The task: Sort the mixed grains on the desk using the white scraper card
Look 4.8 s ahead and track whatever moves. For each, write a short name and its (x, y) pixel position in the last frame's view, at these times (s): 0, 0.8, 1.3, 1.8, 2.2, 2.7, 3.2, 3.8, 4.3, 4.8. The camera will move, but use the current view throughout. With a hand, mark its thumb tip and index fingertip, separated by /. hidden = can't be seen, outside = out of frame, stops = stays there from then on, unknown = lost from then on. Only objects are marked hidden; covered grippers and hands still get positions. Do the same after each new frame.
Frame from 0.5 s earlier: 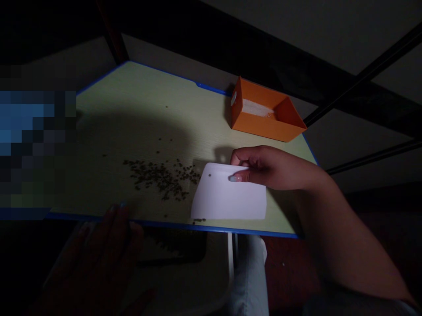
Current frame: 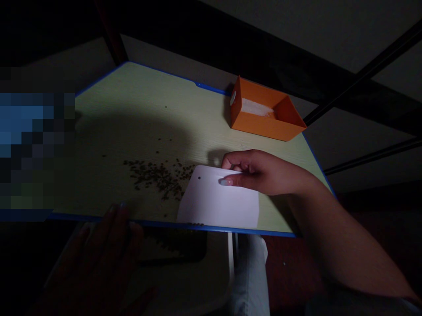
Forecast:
white scraper card: (219, 197) (236, 180) (241, 179) (234, 184) (225, 199) (220, 198) (208, 200) (239, 164) (231, 160) (228, 163)
right hand: (219, 187)/(229, 183) (235, 167)/(244, 166) (239, 165)/(247, 166) (231, 166)/(240, 167) (220, 178)/(230, 179) (217, 181)/(223, 181) (205, 183)/(212, 183) (238, 147)/(249, 147) (234, 143)/(239, 145) (230, 145)/(235, 148)

